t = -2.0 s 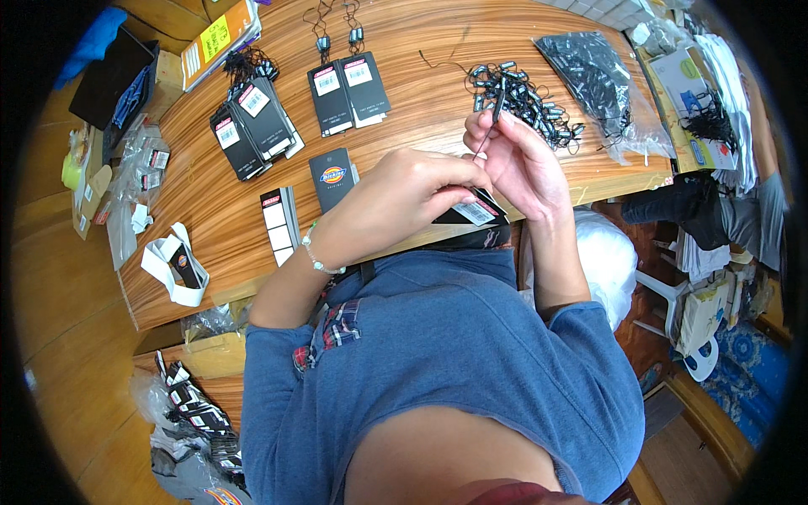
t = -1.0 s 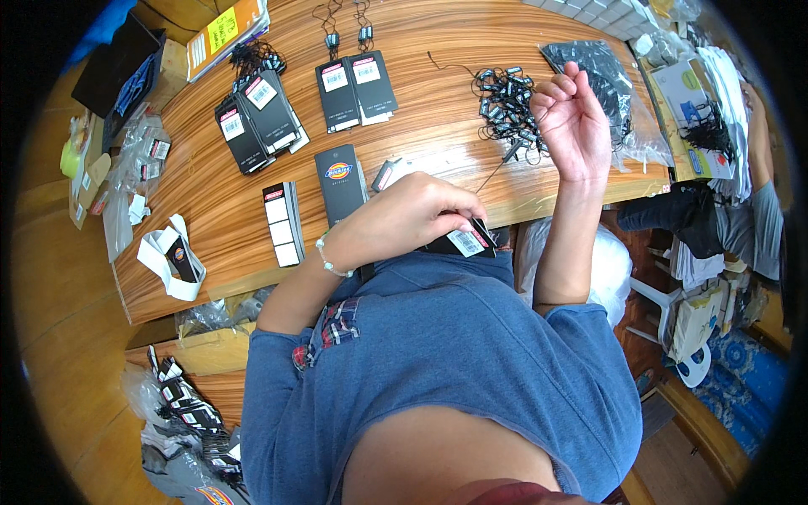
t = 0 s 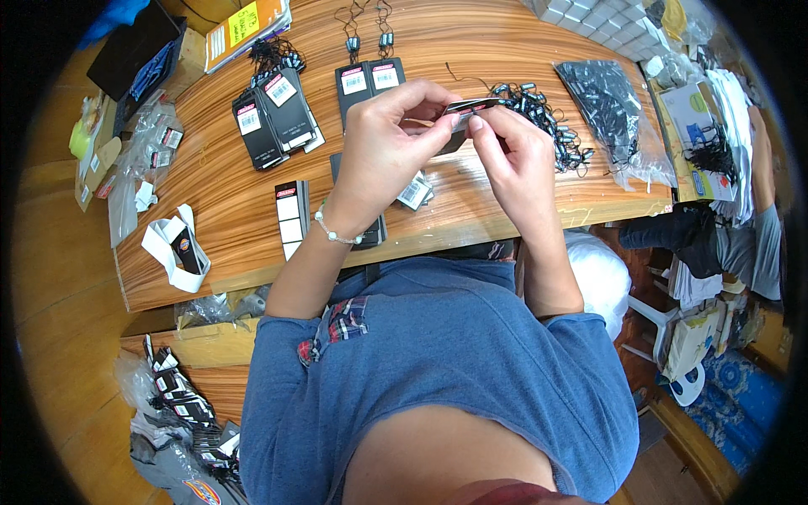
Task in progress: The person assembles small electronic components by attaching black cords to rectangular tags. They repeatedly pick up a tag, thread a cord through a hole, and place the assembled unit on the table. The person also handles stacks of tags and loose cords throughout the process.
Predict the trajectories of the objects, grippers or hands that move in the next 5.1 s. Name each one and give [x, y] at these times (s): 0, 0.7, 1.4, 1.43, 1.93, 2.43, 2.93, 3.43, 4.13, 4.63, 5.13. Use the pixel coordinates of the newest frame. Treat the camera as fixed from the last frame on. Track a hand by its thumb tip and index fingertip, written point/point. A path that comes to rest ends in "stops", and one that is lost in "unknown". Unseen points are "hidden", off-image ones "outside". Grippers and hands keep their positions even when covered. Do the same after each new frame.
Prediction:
black hang tag with small barcode label: [457, 126] [446, 129] [453, 124] [452, 123] [469, 127] [456, 100] [528, 137] [486, 165] [474, 166] [470, 162] [470, 149]
black cord with plastic seal: hidden hidden [450, 183] [455, 176] hidden hidden hidden hidden [510, 144] [485, 95] [507, 88]
narrow tag with white panels: [289, 218] [289, 218] [289, 218] [289, 218] [289, 218] [289, 218] [289, 218] [283, 214] [462, 116] [448, 113] [466, 103]
left hand: [453, 117]/[455, 102] [447, 121]/[450, 103] [448, 124]/[453, 110] [448, 124]/[452, 111] [459, 132]/[468, 115] [482, 149]/[495, 142] [309, 190]/[302, 159] [282, 197]/[273, 168] [460, 127]/[459, 102] [451, 119]/[454, 98] [455, 133]/[474, 113]
right hand: [475, 124]/[474, 127] [470, 129]/[478, 134] [466, 121]/[463, 147] [464, 122]/[462, 146] [481, 119]/[489, 115] [514, 114]/[507, 113] [587, 105]/[580, 85] [557, 105]/[561, 82] [482, 122]/[499, 100] [474, 119]/[489, 92] [480, 110]/[483, 71]

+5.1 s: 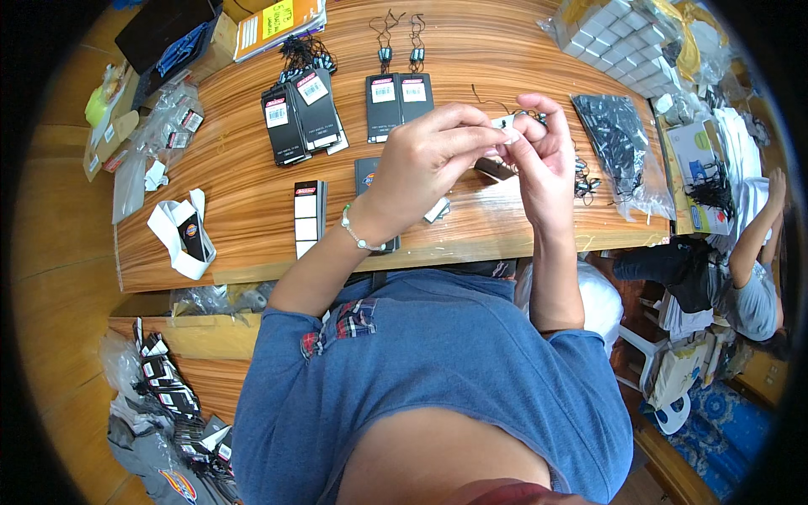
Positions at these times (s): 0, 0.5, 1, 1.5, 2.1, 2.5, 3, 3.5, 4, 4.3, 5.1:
black hang tag with small barcode label: [495, 169] [469, 185] [485, 178] [488, 198] [467, 162] [470, 146] [459, 151] [451, 143] [446, 154] [429, 149] [450, 131]
black cord with plastic seal: [535, 117] [494, 165] [506, 175] [502, 158] [483, 127] [510, 116] [461, 101] [433, 96] [420, 113] [433, 105] [449, 89]
narrow tag with white panels: [497, 126] [415, 88] [408, 96] [494, 160] [446, 166] [480, 119] [456, 155] [465, 157] [459, 156] hidden hidden
left hand: [484, 153]/[505, 136] [482, 154]/[499, 147] [475, 157]/[494, 150] [476, 178]/[494, 170] [457, 146]/[456, 144] [473, 139]/[468, 117] [456, 104]/[463, 87] [437, 95]/[442, 80] [419, 112]/[423, 96] [431, 108]/[434, 89] [446, 92]/[450, 77]
right hand: [509, 134]/[515, 99] [513, 122]/[506, 123] [510, 139]/[510, 129] [509, 142]/[507, 146] [554, 93]/[548, 94] [572, 96]/[565, 89] [497, 116]/[494, 101] [528, 124]/[532, 93] [538, 122]/[539, 112] [471, 119]/[464, 107] [475, 93]/[483, 88]

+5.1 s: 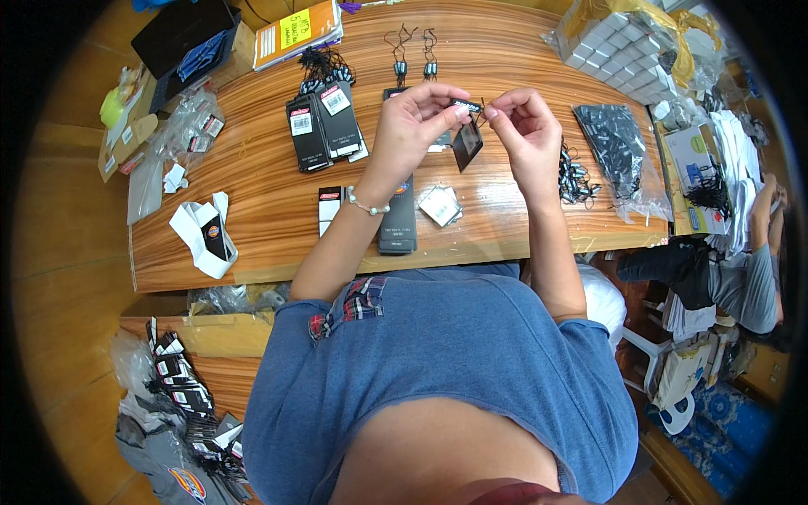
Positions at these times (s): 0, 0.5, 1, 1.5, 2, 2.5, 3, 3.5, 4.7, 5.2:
black hang tag with small barcode label: [467, 144] [458, 143] [427, 169] [454, 158] [430, 109] [429, 120] stops
black cord with plastic seal: [466, 106] [464, 117] [469, 116] [512, 88] [454, 44] [429, 60] [433, 70] stops
left hand: [463, 109]/[466, 95] [460, 117]/[467, 108] [461, 117]/[468, 105] [470, 134]/[473, 109] [432, 82]/[433, 73] [428, 96]/[416, 81] [249, 146]/[252, 136] [237, 98]/[243, 88] outside [393, 195]/[385, 158]
right hand: [488, 110]/[495, 106] [476, 118]/[485, 108] [469, 120]/[465, 114] [510, 87]/[496, 94] outside outside [432, 3]/outside outside/[327, 498] [425, 241]/[422, 225] [452, 202]/[444, 185]

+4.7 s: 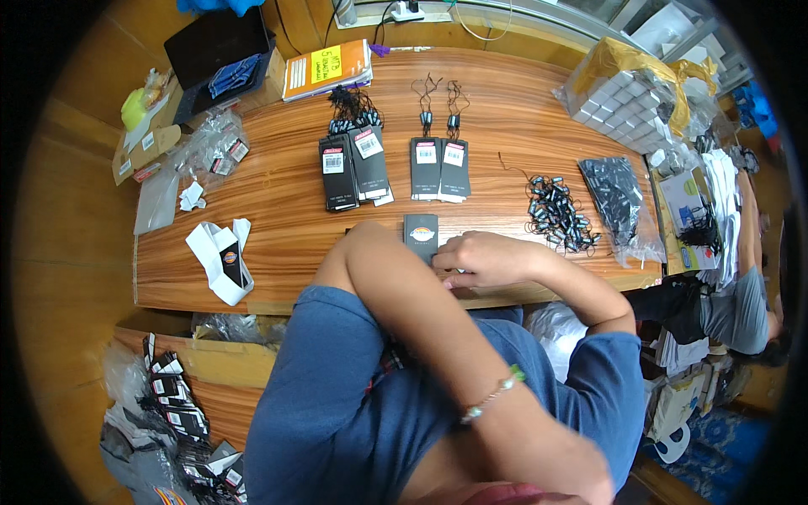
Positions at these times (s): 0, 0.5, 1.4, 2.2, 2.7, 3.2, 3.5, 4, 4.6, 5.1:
left hand: outside [417, 240]/[411, 204] [418, 252]/[413, 216] [337, 215]/[328, 198] [276, 246]/[273, 238] stops
right hand: [448, 285]/[444, 270] [469, 248]/[463, 233] [460, 262]/[455, 235] [486, 141]/[481, 131] [465, 85]/[468, 86] [478, 81]/[477, 81] stops

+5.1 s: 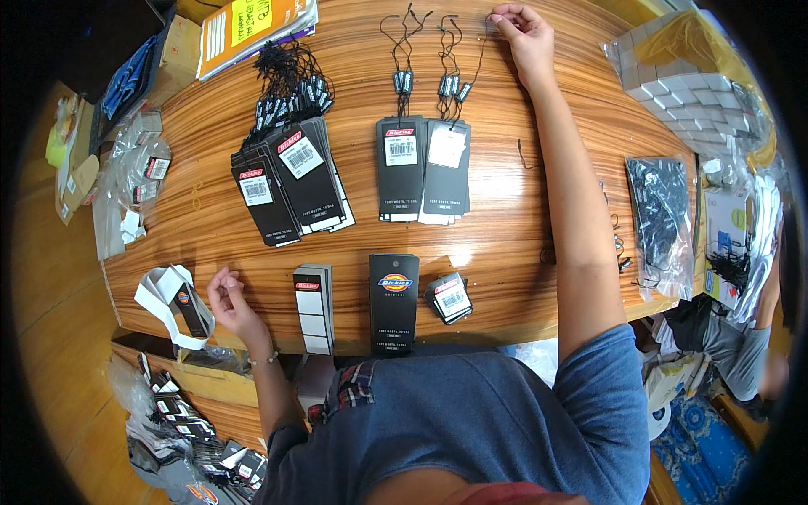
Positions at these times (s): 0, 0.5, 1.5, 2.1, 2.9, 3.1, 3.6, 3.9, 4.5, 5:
black hang tag with small barcode label: [446, 167] [446, 167] [446, 167] [446, 167] [468, 178] [453, 159] [455, 167] [468, 173] [480, 189] [487, 205]
black cord with plastic seal: [463, 92] [461, 92] [532, 117] [506, 137] [528, 144] [509, 122] [515, 128] [534, 136] [548, 165] [557, 190]
left hand: [228, 278]/[226, 269] [230, 280]/[226, 270] [537, 118]/[531, 107] [567, 72]/[553, 68] [626, 51]/[612, 43] [632, 32]/[620, 24] [499, 79]/[500, 70] [541, 123]/[537, 110] [530, 139]/[526, 139] [551, 157]/[558, 151]
right hand: [497, 16]/[497, 13] [501, 14]/[497, 9] [555, 96]/[543, 88] [509, 101]/[488, 96] [508, 103]/[492, 92] [509, 102]/[494, 93] [526, 99]/[509, 92] [564, 81]/[546, 70] [657, 84]/[638, 63] [681, 91]/[665, 68]

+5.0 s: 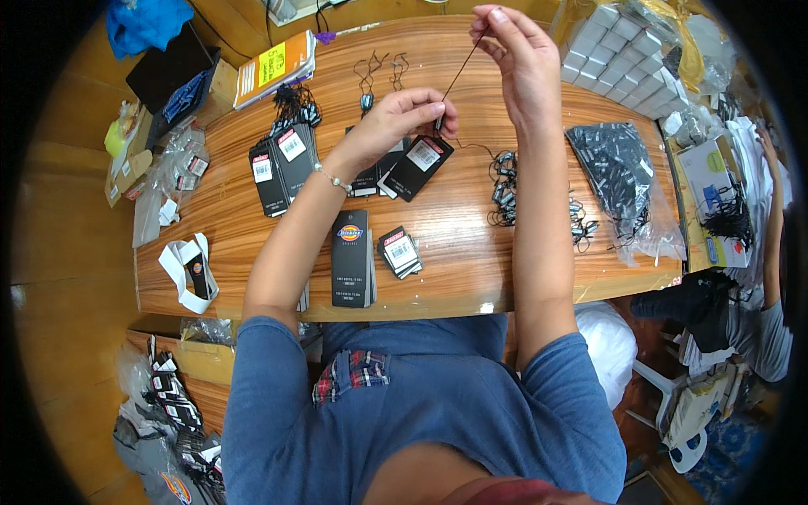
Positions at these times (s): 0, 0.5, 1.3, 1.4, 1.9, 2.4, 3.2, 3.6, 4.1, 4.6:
black hang tag with small barcode label: [418, 167] [411, 170] [436, 168] [443, 152] [416, 144] [432, 164] [393, 164] [395, 159] [385, 150] [385, 150]
black cord with plastic seal: [439, 121] [442, 115] [456, 106] [457, 100] [470, 82] [478, 104] [413, 92] [395, 96] stops
left hand: [443, 110]/[457, 110] [443, 123]/[456, 106] [448, 120]/[461, 94] [448, 114]/[461, 80] [443, 97]/[456, 75] [460, 113]/[471, 108] [409, 116]/[415, 96] [401, 135]/[392, 104] [308, 233]/[280, 193] [280, 245]/[275, 226]
right hand: [495, 15]/[481, 10] [524, 11]/[508, 6] [562, 14]/[547, 6] [576, 17]/[561, 6] [607, 27]/[590, 12] [596, 25]/[575, 11] outside [390, 7]/[384, 11] [399, 33]/[398, 37] [409, 65]/[405, 62]

